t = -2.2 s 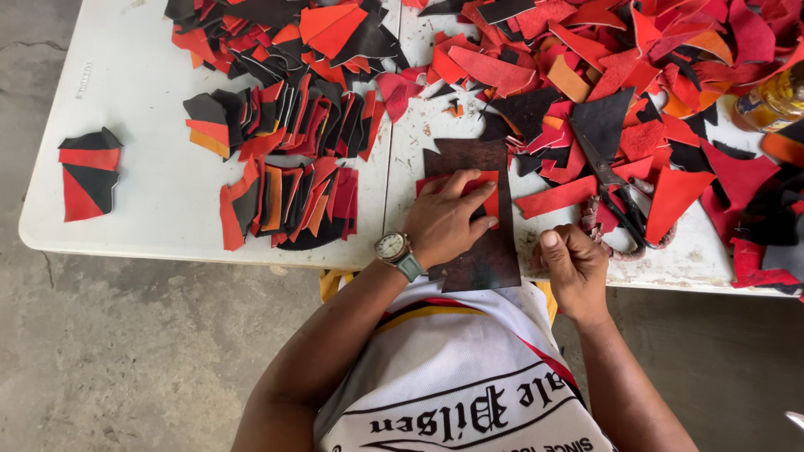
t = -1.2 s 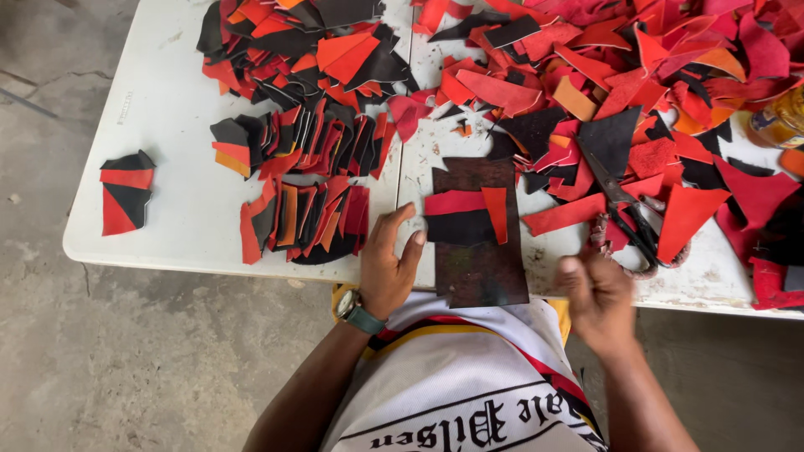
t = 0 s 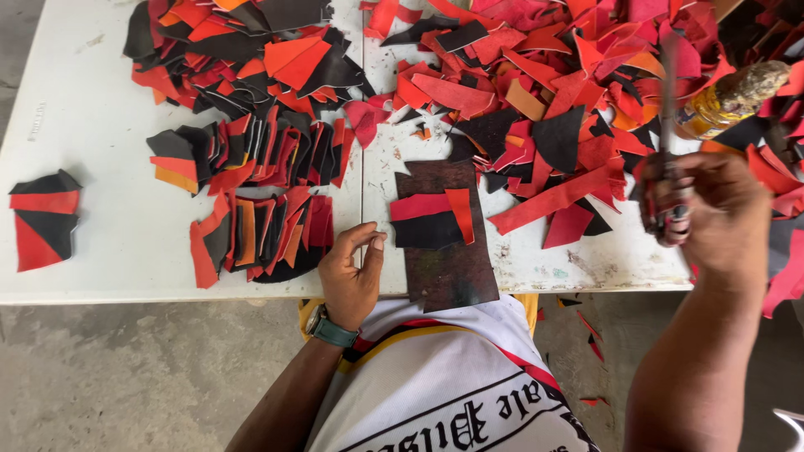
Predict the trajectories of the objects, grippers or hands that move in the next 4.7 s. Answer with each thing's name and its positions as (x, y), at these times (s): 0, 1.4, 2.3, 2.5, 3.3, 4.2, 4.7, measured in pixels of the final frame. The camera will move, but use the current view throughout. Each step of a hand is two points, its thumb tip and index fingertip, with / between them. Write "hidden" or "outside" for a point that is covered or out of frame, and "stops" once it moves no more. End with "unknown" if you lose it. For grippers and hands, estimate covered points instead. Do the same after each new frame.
scissors with wrapped handles: (667, 169) (501, 123) (494, 120) stops
small black leather scrap: hidden hidden hidden hidden (642, 125) (553, 162) (498, 184)
left hand: (379, 240)/(375, 225) (383, 246)/(377, 233) (396, 244)/(390, 232) (392, 245)/(388, 233) (394, 247)/(391, 235) (549, 230)/(553, 213) (482, 178)/(489, 180)
right hand: (671, 184)/(675, 173) (544, 139)/(545, 117) (640, 142)/(651, 127) (638, 96)/(647, 83) (658, 126)/(659, 118) (642, 192)/(644, 184) (515, 224)/(523, 203)

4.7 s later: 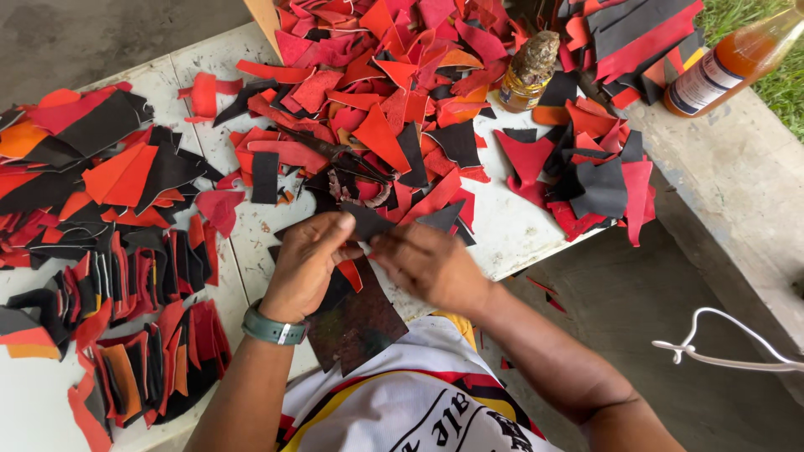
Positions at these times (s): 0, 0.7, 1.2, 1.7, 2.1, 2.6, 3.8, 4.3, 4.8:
red, black and orange leather patchwork: (342, 276) (342, 276) (342, 276) (342, 276) (328, 277) (314, 281) stops
small black leather scrap: (366, 222) (362, 250) (387, 259) (377, 251) (373, 253) (378, 262) (379, 264) (374, 262) (475, 215)
left hand: (346, 225)/(357, 221) (350, 243)/(350, 235) (367, 242)/(363, 238) (329, 241)/(324, 228) (352, 301)/(359, 278) (328, 337)/(333, 317) (289, 345)/(281, 330) (317, 306)/(270, 281) (355, 247)/(341, 214)
right hand: (387, 259)/(382, 240) (600, 185)/(627, 149) (407, 267)/(407, 241) (393, 251)/(400, 245) (386, 251)/(390, 246) (407, 267)/(403, 242) (428, 269)/(434, 259) (374, 280)/(374, 238) (485, 220)/(495, 202)

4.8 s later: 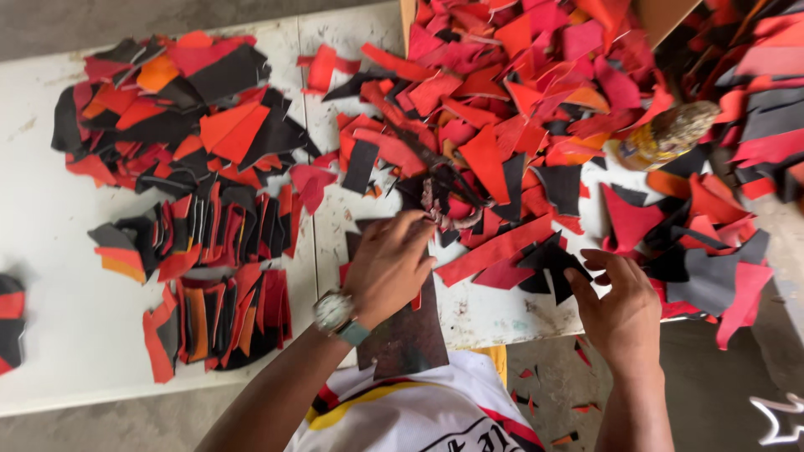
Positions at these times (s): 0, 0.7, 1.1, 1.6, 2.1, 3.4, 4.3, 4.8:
scissors with wrapped handles: (440, 173) (407, 165) (396, 173) (396, 173) (407, 170) stops
black leather scrap: hidden hidden hidden (561, 93) (591, 99) hidden hidden hidden
dark grey pointed leather scrap: hidden hidden hidden hidden hidden hidden (517, 38) (536, 71)
left hand: (430, 261)/(426, 226) (372, 193)/(382, 177) outside (539, 372)/(564, 349) (428, 211)/(429, 197) (387, 216)/(384, 199) (379, 212)/(375, 197) (406, 196)/(403, 179)
right hand: (568, 275)/(584, 259) (547, 240)/(550, 238) (506, 90)/(528, 67) (575, 86)/(574, 89) (597, 96)/(595, 101) (443, 47)/(459, 45) (521, 30)/(509, 16) (571, 50)/(543, 62)

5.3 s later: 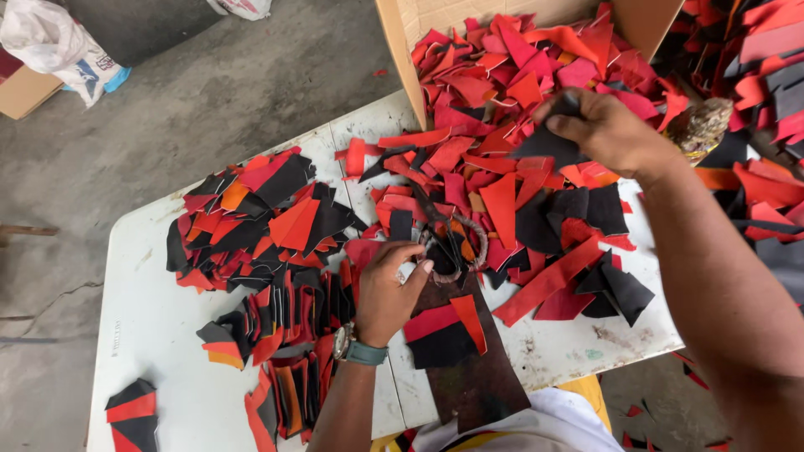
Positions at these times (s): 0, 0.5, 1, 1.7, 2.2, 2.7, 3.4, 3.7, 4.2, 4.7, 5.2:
scissors with wrapped handles: (442, 229) (442, 229) (385, 201) (361, 203) (362, 213) (367, 217) (393, 233) (396, 223) (413, 244) stops
dark grey pointed leather scrap: (550, 138) hidden hidden hidden (562, 90) stops
bunch of red and black leather scraps: (553, 245) (553, 245) (506, 236) (497, 219) (498, 220) (520, 133) (546, 236) (546, 236) (560, 182) (536, 151) (542, 161)
left hand: (428, 264)/(420, 249) (471, 282)/(472, 248) (382, 228)/(378, 219) (364, 221)/(367, 210) (363, 232)/(369, 214) (371, 247)/(378, 230) (414, 275)/(428, 260) (452, 285)/(453, 257) (573, 182)/(538, 159) (459, 137)/(450, 165) (431, 154)/(430, 149)
right hand: (549, 126)/(538, 122) (475, 208)/(474, 194) (440, 229)/(444, 197) (456, 258)/(442, 227) (450, 239)/(454, 161) (541, 126)/(547, 103) (549, 149)/(565, 75) (603, 305)/(614, 229) (559, 213)/(584, 155) (625, 143)/(629, 130) (597, 294)/(603, 262)

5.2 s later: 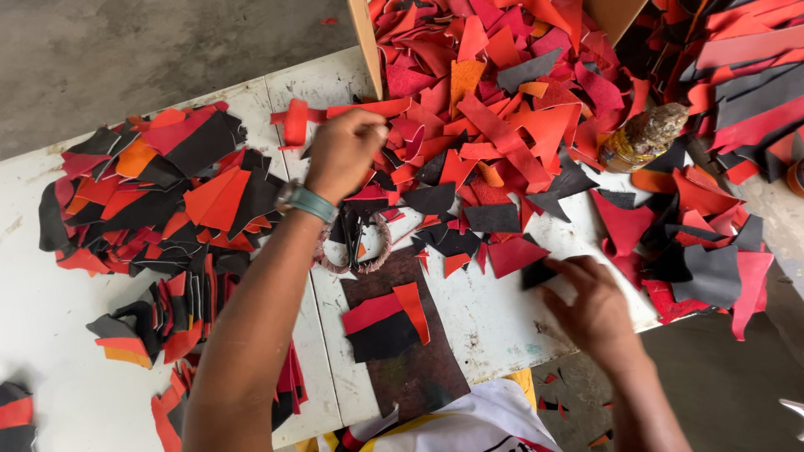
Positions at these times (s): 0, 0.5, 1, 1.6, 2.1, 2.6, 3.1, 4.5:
red, black and orange leather patchwork: (386, 324) (386, 324) (386, 324) (386, 324) (386, 324) (386, 324) (386, 324) (410, 361)
black triangular leather scrap: (431, 168) (438, 142) (412, 133) (391, 160) (399, 163) (395, 174) stops
black rectangular leather scrap: (491, 217) (491, 217) (491, 217) (480, 243) (471, 262) (548, 234) (546, 279) (444, 422)
left hand: (383, 129)/(382, 123) (430, 156)/(428, 143) (400, 148)/(398, 130) (388, 178)/(384, 158) (406, 191)/(407, 189) (413, 218)/(408, 209) (398, 267)/(390, 250) (389, 362)/(379, 354)
right hand: (541, 289)/(549, 257) (556, 215)/(566, 189) (548, 209)/(561, 188) (459, 234)/(469, 208) (484, 219)/(480, 200) (540, 200)/(535, 189) (545, 227)/(551, 221) (447, 303)/(437, 290)

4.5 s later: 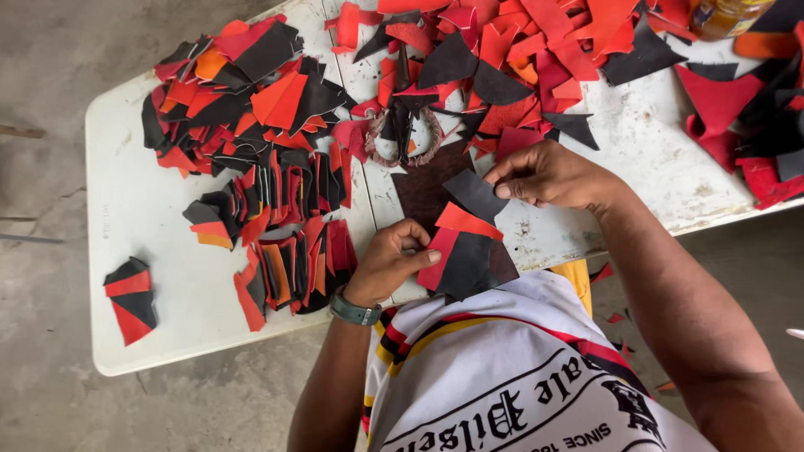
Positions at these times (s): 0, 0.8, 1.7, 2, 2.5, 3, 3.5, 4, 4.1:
red, black and orange leather patchwork: (457, 251) (456, 254) (454, 247) (456, 247) (456, 246) (457, 248) (439, 229) (434, 221) (435, 221)
black rectangular leather scrap: (475, 195) (476, 205) (465, 199) (465, 198) (466, 198) (467, 202) (477, 215) (462, 215) (463, 215)
left hand: (437, 254)/(428, 248) (434, 257)/(425, 249) (434, 252)/(425, 244) (433, 251)/(425, 244) (432, 251)/(424, 244) (434, 252)/(426, 245) (427, 213)/(423, 211) (422, 205)/(416, 201) (424, 204)/(418, 199)
right hand: (497, 195)/(488, 186) (495, 198)/(486, 190) (487, 186)/(484, 180) (488, 187)/(484, 180) (488, 187)/(486, 179) (492, 190)/(488, 182) (513, 206)/(508, 197) (504, 207)/(506, 199) (504, 205)/(507, 198)

